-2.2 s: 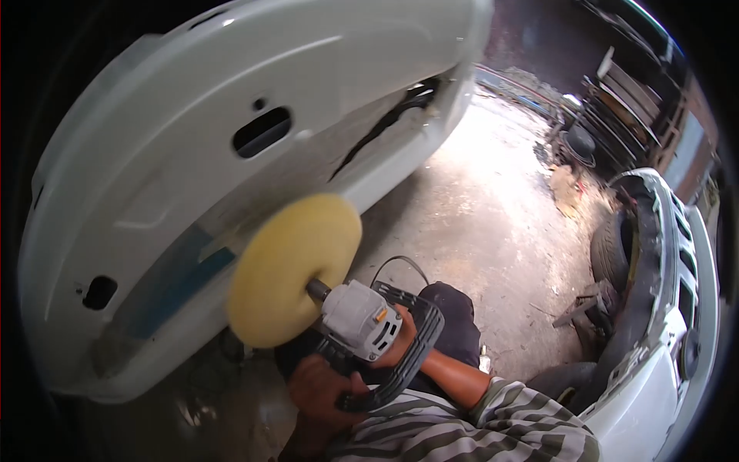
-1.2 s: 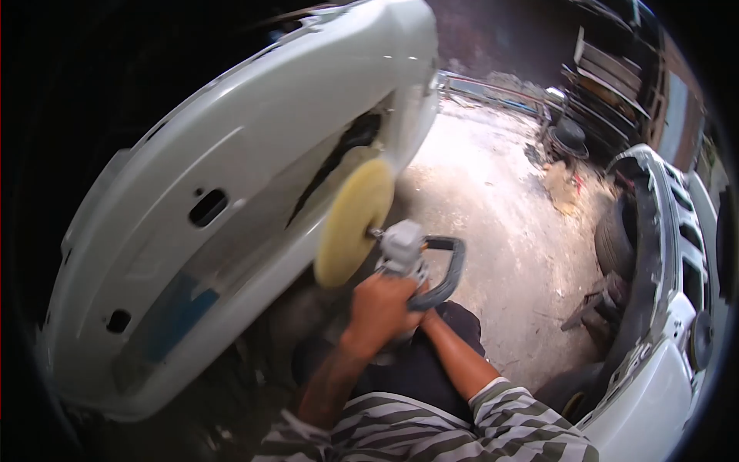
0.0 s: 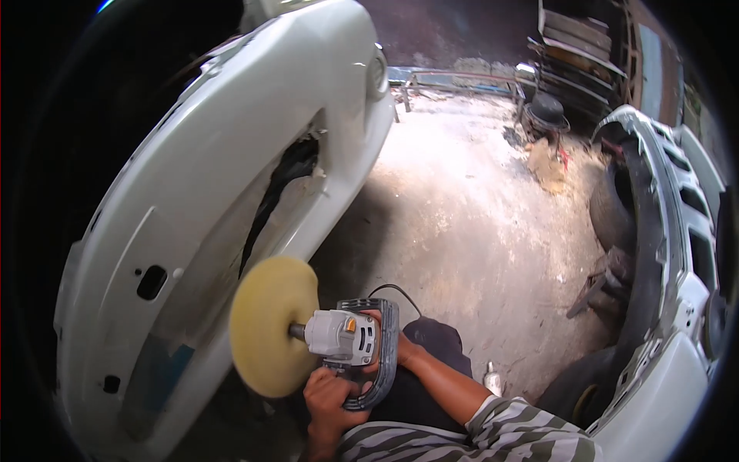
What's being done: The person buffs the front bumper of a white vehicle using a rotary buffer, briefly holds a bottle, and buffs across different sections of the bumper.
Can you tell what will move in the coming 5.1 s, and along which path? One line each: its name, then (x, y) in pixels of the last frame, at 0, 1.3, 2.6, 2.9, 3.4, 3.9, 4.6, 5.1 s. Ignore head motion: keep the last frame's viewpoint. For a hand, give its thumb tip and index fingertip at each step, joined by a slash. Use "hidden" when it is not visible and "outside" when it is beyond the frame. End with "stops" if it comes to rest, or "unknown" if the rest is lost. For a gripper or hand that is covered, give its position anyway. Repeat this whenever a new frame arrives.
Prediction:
rotary buffer with yellow foam pad: (329, 335) (413, 141) (353, 209) (310, 245) (233, 325) (191, 393) (199, 384) (200, 380)
left hand: (365, 386)/(353, 393) (437, 180)/(426, 173) (359, 214)/(362, 230) (306, 254)/(312, 278) (222, 367)/(232, 388) (192, 450)/(204, 459) (200, 441)/(211, 451) (200, 435)/(210, 447)
right hand: (360, 364)/(357, 315) (454, 184)/(452, 134) (427, 221)/(406, 179) (394, 247)/(370, 201) (307, 338)/(280, 267) (247, 413)/(217, 341) (260, 406)/(230, 334) (262, 397)/(231, 331)

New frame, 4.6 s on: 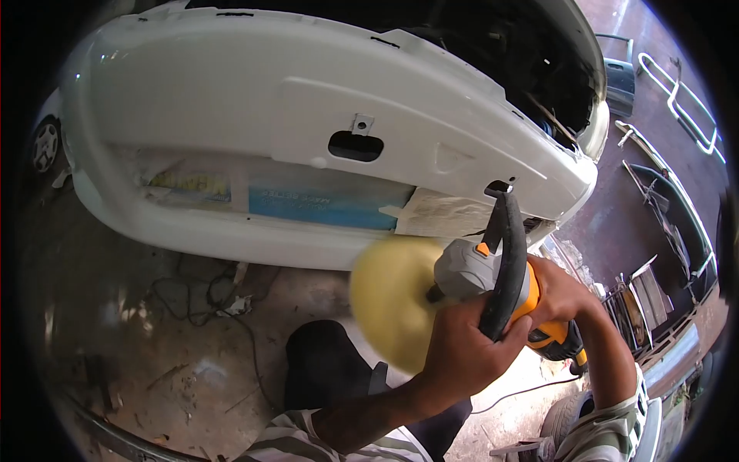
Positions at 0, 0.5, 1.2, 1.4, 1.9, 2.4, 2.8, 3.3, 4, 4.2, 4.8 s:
rotary buffer with yellow foam pad: (470, 275) (477, 274) (506, 279) (473, 296) (392, 340) (458, 325) (474, 320) (406, 334) (502, 310) (504, 306) (472, 316)
left hand: (532, 319)/(503, 333) (538, 315)/(511, 329) (549, 308)/(528, 320) (509, 355)/(487, 361) (398, 417)/(409, 400) (455, 379)/(460, 371) (467, 367)/(468, 360) (414, 402)/(422, 392) (508, 346)/(511, 339) (509, 338)/(510, 332) (461, 365)/(465, 362)
right hand: (520, 328)/(505, 273) (527, 323)/(512, 273) (542, 325)/(531, 283) (508, 348)/(507, 291) (398, 371)/(413, 324) (424, 359)/(457, 331) (446, 332)/(450, 317) (383, 374)/(409, 334) (466, 328)/(467, 316) (470, 323)/(467, 310) (444, 343)/(456, 324)

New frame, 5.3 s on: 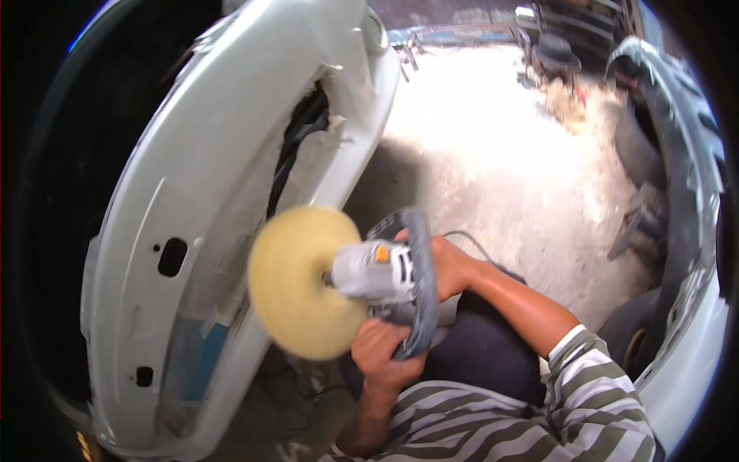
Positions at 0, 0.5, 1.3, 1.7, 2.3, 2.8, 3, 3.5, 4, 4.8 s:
rotary buffer with yellow foam pad: (364, 273) (412, 184) (404, 144) (336, 269) (311, 376) (348, 325) (321, 344) (258, 383) (239, 386) (364, 316)
left hand: (422, 325)/(408, 335) (463, 198)/(449, 207) (445, 163)/(432, 171) (392, 334)/(368, 334) (340, 453)/(314, 443) (337, 433)/(320, 427) (306, 451)/(292, 440) outside/(237, 460) outside/(218, 455) (368, 419)/(349, 418)
right hand: (416, 305)/(398, 239) (459, 217)/(440, 170) (465, 175)/(443, 130) (396, 310)/(383, 241) (419, 397)/(390, 343) (486, 338)/(476, 319) (487, 345)/(484, 325) (432, 389)/(430, 366) (423, 404)/(415, 384) (473, 339)/(467, 323)

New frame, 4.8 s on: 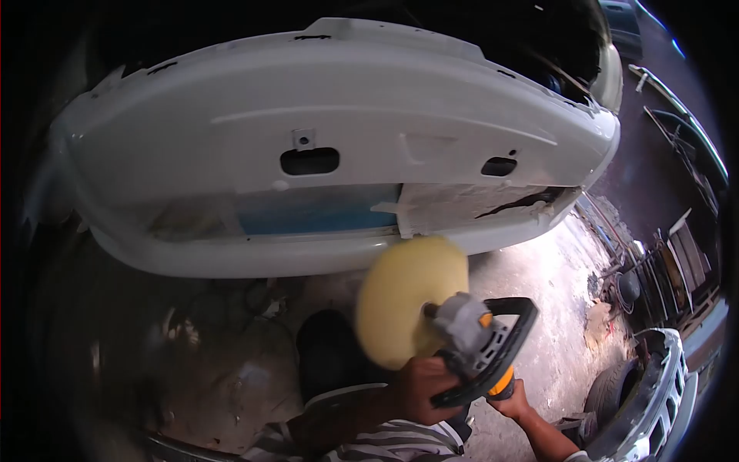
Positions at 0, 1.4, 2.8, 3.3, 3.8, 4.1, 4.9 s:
rotary buffer with yellow foam pad: (464, 325) (312, 351) (436, 308) (474, 295) (420, 309) (408, 314) (406, 313)
left hand: (460, 400)/(447, 391) (323, 422)/(330, 414) (454, 374)/(463, 368) (491, 343)/(482, 344) (443, 356)/(433, 367) (432, 361)/(419, 372) (435, 384)/(432, 385)
right hand: (482, 396)/(484, 383) (401, 365)/(395, 344) (393, 347)/(393, 332) (416, 355)/(412, 341) (403, 354)/(400, 342) (399, 351)/(396, 340) (426, 369)/(421, 361)

